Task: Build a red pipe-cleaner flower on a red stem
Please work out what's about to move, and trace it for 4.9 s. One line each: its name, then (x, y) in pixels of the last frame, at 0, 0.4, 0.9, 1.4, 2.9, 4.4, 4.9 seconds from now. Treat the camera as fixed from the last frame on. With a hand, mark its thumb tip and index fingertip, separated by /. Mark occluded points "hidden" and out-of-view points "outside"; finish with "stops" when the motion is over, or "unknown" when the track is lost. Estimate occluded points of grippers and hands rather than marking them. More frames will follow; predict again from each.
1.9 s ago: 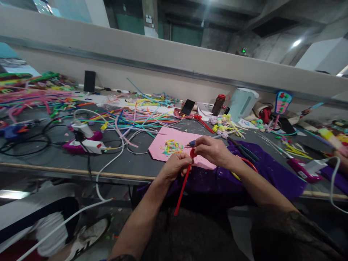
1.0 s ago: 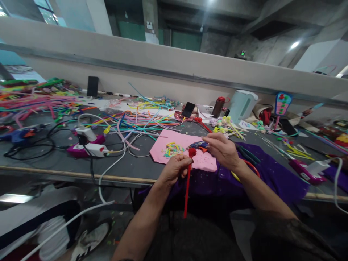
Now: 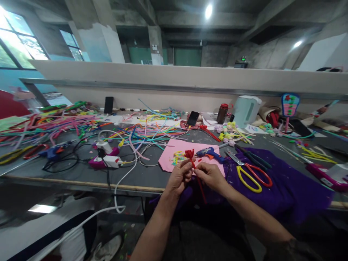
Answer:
red pipe-cleaner flower with stem: (194, 168) (196, 173) (198, 177) (200, 173) (193, 173) stops
left hand: (193, 163)/(194, 160) (189, 168)/(190, 156) (191, 170)/(193, 157) (194, 168)/(197, 163) (193, 163)/(194, 167) (195, 167)/(196, 169) (193, 163)/(193, 165)
right hand: (195, 170)/(198, 177) (200, 178)/(204, 184) (201, 183)/(206, 187) (201, 177)/(204, 182) (198, 164)/(196, 162) (197, 167)/(197, 167) (209, 151)/(212, 150)

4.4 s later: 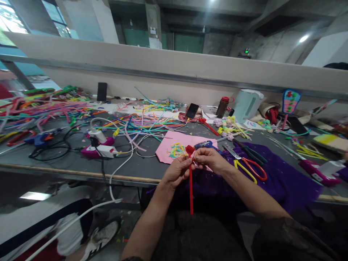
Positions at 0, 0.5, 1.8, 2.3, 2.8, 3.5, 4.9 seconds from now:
blue hot glue gun: (206, 145) (204, 146) (225, 135) (217, 153) (215, 155) (214, 155) (214, 137)
right hand: (196, 160)/(195, 160) (208, 144)/(210, 144) (222, 148)/(221, 144) (216, 166)/(210, 164) (214, 166)/(212, 169) (214, 165)/(215, 171) (216, 144)/(212, 142)

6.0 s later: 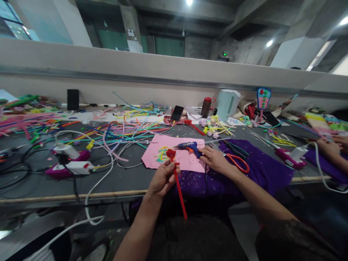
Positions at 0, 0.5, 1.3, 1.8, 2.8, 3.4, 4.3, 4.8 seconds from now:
red pipe-cleaner flower with stem: (176, 174) (174, 173) (176, 174) (175, 176) (174, 176) (175, 175) (180, 170) (186, 172)
left hand: (175, 164)/(175, 166) (174, 164)/(175, 165) (177, 163)/(179, 168) (180, 165)/(181, 170) (180, 165)/(182, 172) (178, 164)/(180, 169) (175, 170)/(177, 165) (163, 178)/(161, 183)
right hand: (201, 158)/(197, 151) (201, 159)/(198, 156) (182, 165)/(181, 167) (191, 153)/(188, 154) (186, 156)/(186, 159) (192, 152)/(186, 148) (179, 174)/(179, 180) (185, 173)/(181, 176)

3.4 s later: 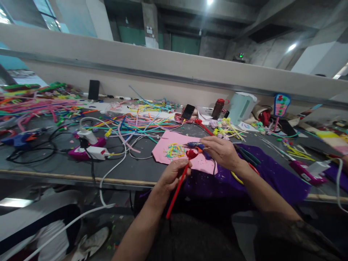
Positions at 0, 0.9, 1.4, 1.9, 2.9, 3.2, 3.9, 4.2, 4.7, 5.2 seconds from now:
red pipe-cleaner flower with stem: (185, 171) (191, 167) (197, 170) (211, 168) (221, 155) (229, 150) (215, 149) (203, 149) (189, 137) (185, 136)
left hand: (189, 161)/(191, 166) (187, 166)/(187, 162) (175, 172)/(172, 177) (117, 187)/(121, 182) (193, 190)/(200, 189) (181, 163)/(183, 160) (175, 139)/(177, 135) (177, 142)/(176, 141) (175, 136)/(176, 136) (175, 137)/(177, 135)
right hand: (205, 151)/(199, 146) (190, 171)/(189, 176) (196, 171)/(191, 174) (210, 168)/(205, 172) (220, 155)/(214, 157) (227, 148)/(222, 150) (214, 148)/(209, 151) (201, 149)/(197, 152) (187, 137)/(186, 141) (182, 136)/(181, 134)

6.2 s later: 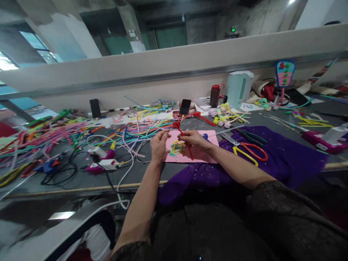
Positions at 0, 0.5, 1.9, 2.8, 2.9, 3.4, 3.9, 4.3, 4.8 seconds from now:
red pipe-cleaner flower with stem: (182, 136) (179, 139) (173, 142) (173, 149) (173, 149) (174, 149) (170, 147) (177, 140) (178, 142)
left hand: (167, 133)/(169, 131) (174, 140)/(174, 130) (168, 134)/(170, 137) (175, 140)/(177, 141) (175, 140)/(177, 141) (175, 140)/(176, 141) (168, 139)/(169, 137) (173, 135)/(175, 134) (173, 137)/(175, 135)
right hand: (180, 139)/(178, 138) (179, 142)/(175, 143) (176, 139)/(176, 144) (179, 134)/(179, 134) (179, 134)/(178, 134) (179, 133)/(179, 134) (180, 135)/(180, 139) (176, 141)/(178, 144) (176, 141)/(178, 147)

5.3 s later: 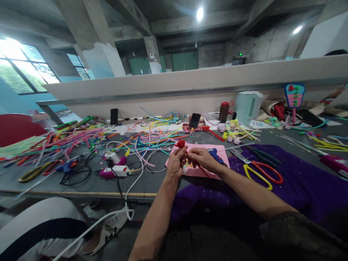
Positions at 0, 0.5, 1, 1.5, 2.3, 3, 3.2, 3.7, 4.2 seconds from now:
red pipe-cleaner flower with stem: (189, 156) (188, 156) (190, 153) (189, 157) (191, 155) (171, 143) (165, 141) (209, 169) (254, 184)
left hand: (186, 149)/(187, 148) (187, 150)/(186, 150) (186, 149)/(188, 149) (187, 150)/(187, 149) (187, 150)/(189, 148) (166, 138)/(167, 140) (161, 136)/(163, 137) (206, 159)/(207, 159) (258, 173)/(256, 174)
right hand: (188, 155)/(189, 161) (187, 156)/(188, 159) (189, 151)/(191, 157) (188, 153)/(189, 159) (190, 153)/(190, 159) (193, 163)/(194, 167) (209, 166)/(210, 168) (259, 172)/(256, 161) (261, 174)/(254, 156)

